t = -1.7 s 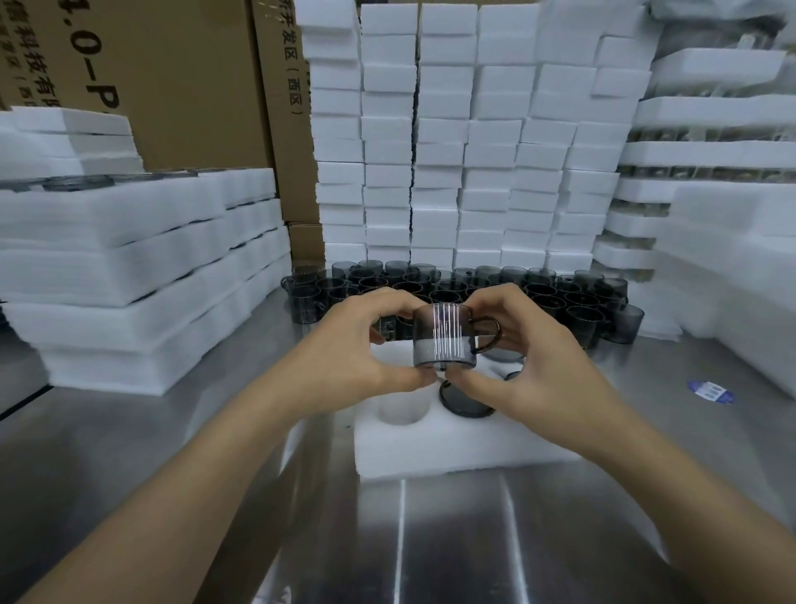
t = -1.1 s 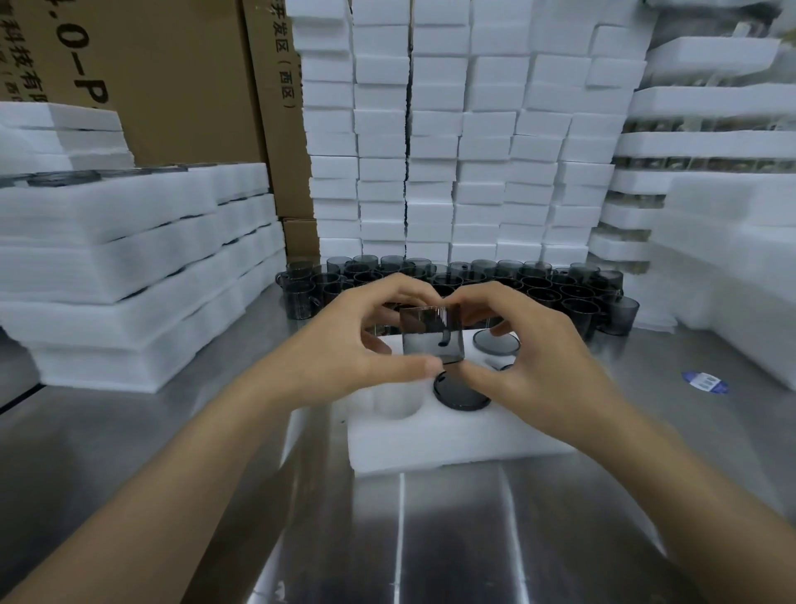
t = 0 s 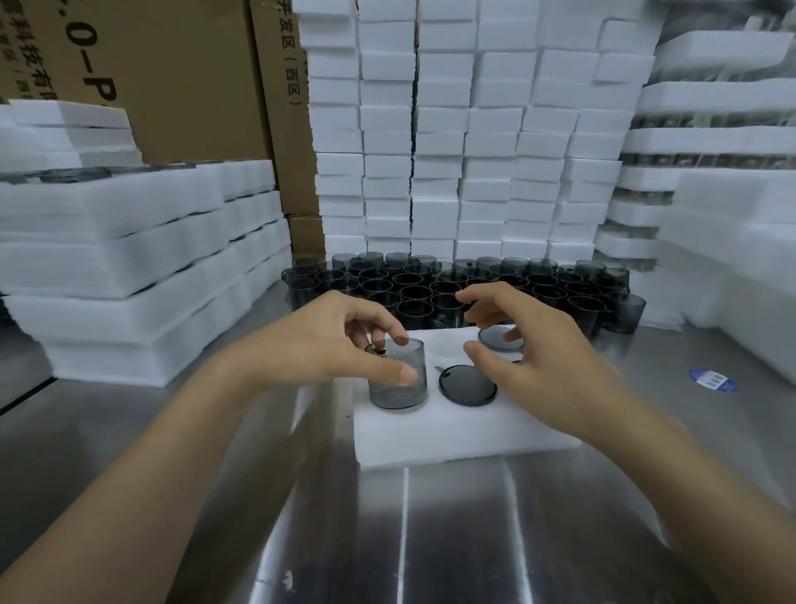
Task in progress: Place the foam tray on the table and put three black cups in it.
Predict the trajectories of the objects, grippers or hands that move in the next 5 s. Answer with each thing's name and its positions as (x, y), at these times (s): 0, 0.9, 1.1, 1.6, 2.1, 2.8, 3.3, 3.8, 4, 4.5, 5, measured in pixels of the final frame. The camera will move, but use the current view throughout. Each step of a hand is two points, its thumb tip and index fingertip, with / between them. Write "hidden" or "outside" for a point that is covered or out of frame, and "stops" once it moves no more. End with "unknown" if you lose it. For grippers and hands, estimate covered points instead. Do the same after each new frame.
smoky black glass cup: (397, 375) (420, 373) (416, 378) (404, 391) stops
smoky black glass cup: (415, 314) (415, 314) (415, 314) (415, 314) (414, 312) (413, 313) (432, 313) (453, 359) (450, 354) (431, 307) (453, 344)
left hand: (415, 373)/(412, 347) (484, 370)/(470, 323) (493, 409)/(472, 342) (470, 341)/(480, 322) (435, 331)/(414, 291) (418, 327)/(396, 314) (443, 345)/(429, 285) (458, 388)/(442, 323) (457, 388)/(436, 320) (414, 278)/(414, 284) (408, 328)/(428, 316)
right hand: (471, 344)/(459, 297) (492, 345)/(483, 342) (490, 344)/(486, 350) (513, 344)/(533, 368) (513, 345)/(546, 365) (511, 342)/(537, 368) (489, 336)/(493, 330) (487, 366)/(492, 366) (486, 364)/(492, 367) (436, 373)/(461, 296) (463, 375)/(448, 300)

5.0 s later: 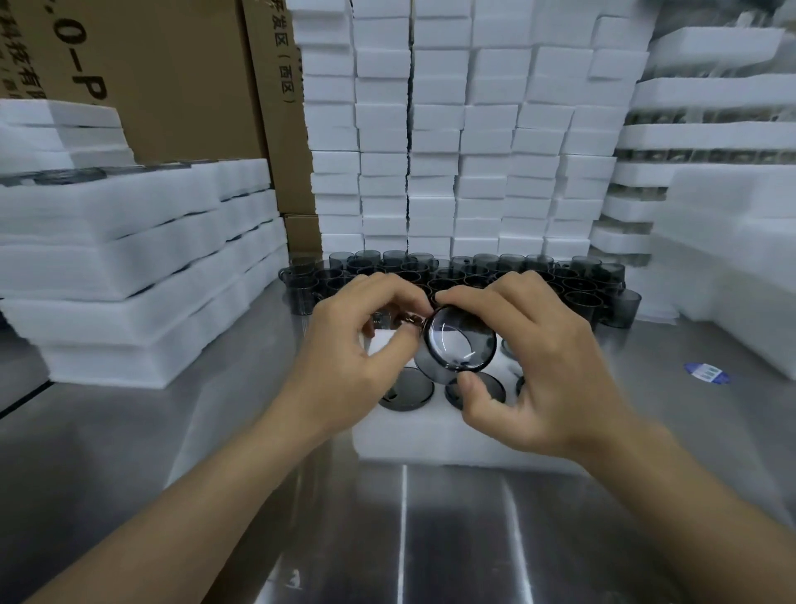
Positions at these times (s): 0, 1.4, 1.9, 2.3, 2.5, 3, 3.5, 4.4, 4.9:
smoky black glass cup: (455, 341) (454, 337) (446, 340) (449, 329) (446, 327) (501, 304) (477, 333) (463, 339) (462, 340)
left hand: (410, 326)/(430, 314) (436, 367)/(433, 304) (444, 385)/(441, 304) (439, 372)/(435, 297) (433, 358)/(431, 303) (418, 316)/(415, 306) (418, 350)/(422, 331) (422, 373)/(426, 341) (422, 373)/(425, 340)
right hand: (465, 372)/(450, 298) (459, 361)/(452, 303) (449, 380)/(459, 311) (453, 380)/(457, 280) (448, 373)/(442, 280) (491, 290)/(500, 289) (456, 338)/(486, 306) (455, 336)/(482, 335) (479, 333)/(502, 349)

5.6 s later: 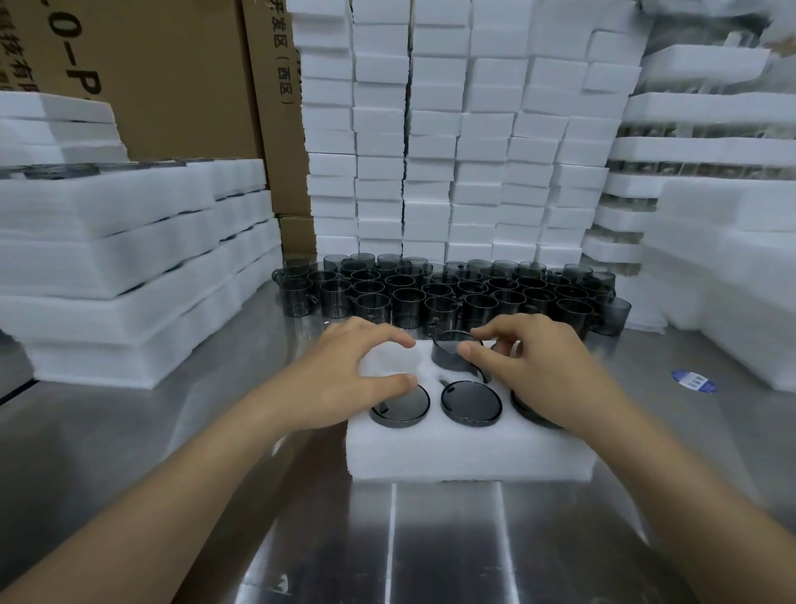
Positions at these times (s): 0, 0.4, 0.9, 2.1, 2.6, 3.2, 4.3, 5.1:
smoky black glass cup: (373, 309) (373, 309) (377, 312) (433, 353) (427, 332) (425, 369) (421, 360) (437, 343)
left hand: (417, 373)/(419, 341) (395, 333)/(396, 326) (378, 313)/(366, 341) (398, 339)/(395, 367) (385, 334)/(391, 354) (389, 381)/(378, 383) (419, 403)/(433, 303) (411, 371)/(416, 298)
right hand: (458, 342)/(468, 338) (455, 356)/(476, 357) (456, 352)/(472, 351) (422, 405)/(420, 307) (439, 345)/(437, 293) (420, 416)/(434, 359) (433, 361)/(440, 274) (426, 378)/(435, 311)

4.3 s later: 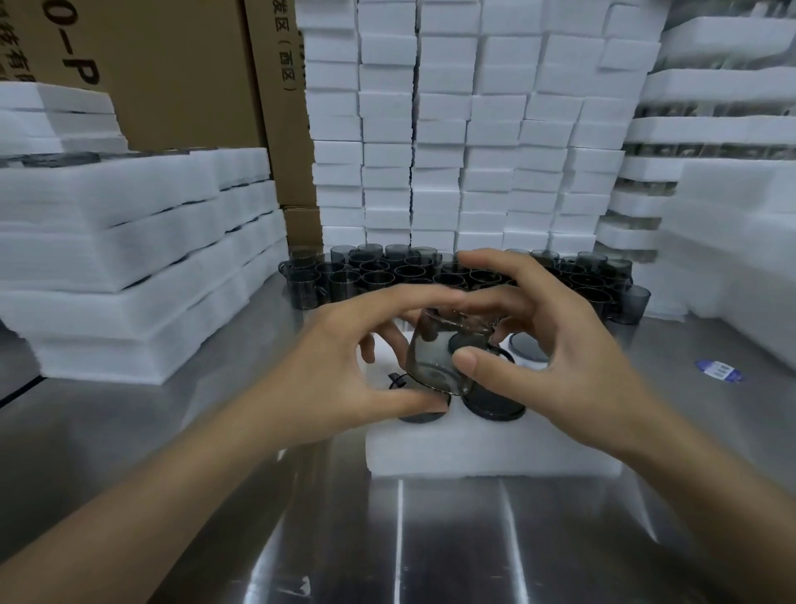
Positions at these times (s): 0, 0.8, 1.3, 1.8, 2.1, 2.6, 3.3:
smoky black glass cup: (446, 352) (461, 334) (441, 308) (455, 312) (442, 340) (407, 324) (412, 338)
left hand: (442, 397)/(456, 292) (432, 364)/(436, 287) (413, 350)/(415, 277) (422, 315)/(426, 277) (453, 350)/(439, 291) (398, 338)/(403, 295) (401, 348)/(409, 299)
right hand: (458, 353)/(463, 260) (449, 371)/(457, 300) (457, 351)/(465, 283) (464, 345)/(468, 271) (441, 366)/(432, 283) (471, 338)/(440, 325) (463, 358)/(439, 346)

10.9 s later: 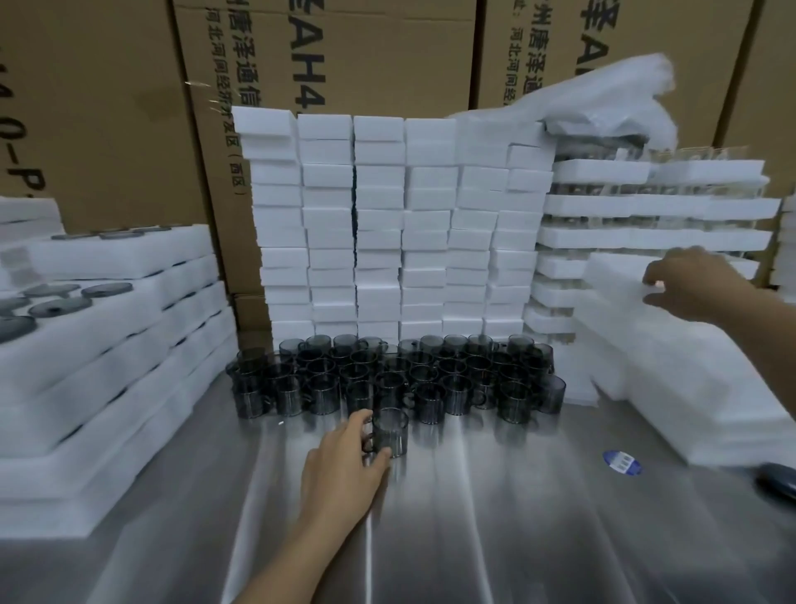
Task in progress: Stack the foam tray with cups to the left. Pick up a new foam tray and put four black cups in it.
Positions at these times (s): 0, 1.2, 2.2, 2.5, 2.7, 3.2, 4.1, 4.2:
smoky black glass cup: (389, 431) (324, 427) (324, 427) (324, 427) (324, 427) (324, 427) (433, 417) (434, 418)
empty white foam tray: (647, 284) (427, 494) (408, 466) (392, 450) (401, 508) (405, 530) stops
left hand: (388, 439)/(369, 400) (344, 453)/(337, 429) (318, 395)/(334, 391) (294, 383)/(299, 414) (329, 433)/(309, 473) (320, 435)/(319, 447) (388, 434)/(399, 424) (395, 432)/(410, 455)
right hand: (644, 293)/(650, 280) (469, 444)/(472, 449) (504, 425)/(501, 378) (477, 455)/(475, 390) (476, 471)/(471, 473) (478, 457)/(485, 473) (446, 468)/(462, 397) (449, 465)/(466, 399)

